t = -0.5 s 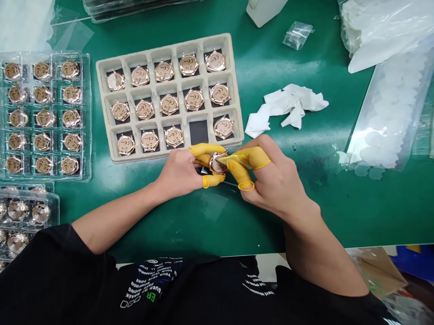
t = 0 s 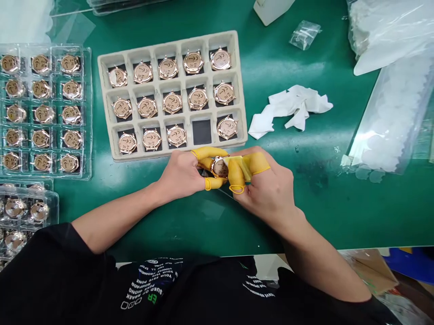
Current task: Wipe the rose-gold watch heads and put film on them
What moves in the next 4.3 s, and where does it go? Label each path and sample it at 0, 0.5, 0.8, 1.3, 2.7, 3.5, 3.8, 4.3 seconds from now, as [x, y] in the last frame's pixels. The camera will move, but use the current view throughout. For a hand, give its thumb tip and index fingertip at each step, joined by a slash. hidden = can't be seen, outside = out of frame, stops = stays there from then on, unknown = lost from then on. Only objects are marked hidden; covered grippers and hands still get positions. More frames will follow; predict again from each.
rose-gold watch head: [219, 167] [219, 161] [219, 159] [225, 130] [200, 130] stops
rose-gold watch head: [176, 135] [176, 135] [176, 135] [176, 135] [227, 158] [221, 160] [218, 159] [218, 159]
small yellow scraper pad: [239, 166] [229, 171] [268, 167] [261, 166] [261, 166] [261, 166] hidden hidden
clear film strip: [226, 190] [231, 187] [237, 177] [232, 171] hidden [243, 175] hidden hidden
white wiping cloth: [261, 124] [261, 124] [261, 124] [261, 124] [261, 124] [273, 122] [229, 160] [241, 169]
left hand: [223, 182]/[227, 158] [220, 178]/[222, 153] [224, 178]/[225, 150] [228, 180]/[228, 148] [236, 186]/[228, 144] [225, 178]/[225, 149] stops
right hand: [231, 170]/[226, 168] [233, 174]/[228, 181] [272, 165]/[261, 141] [228, 130]/[229, 120] [221, 159]/[234, 129] [261, 123]/[270, 125] [223, 158]/[232, 158] [223, 163]/[228, 161]

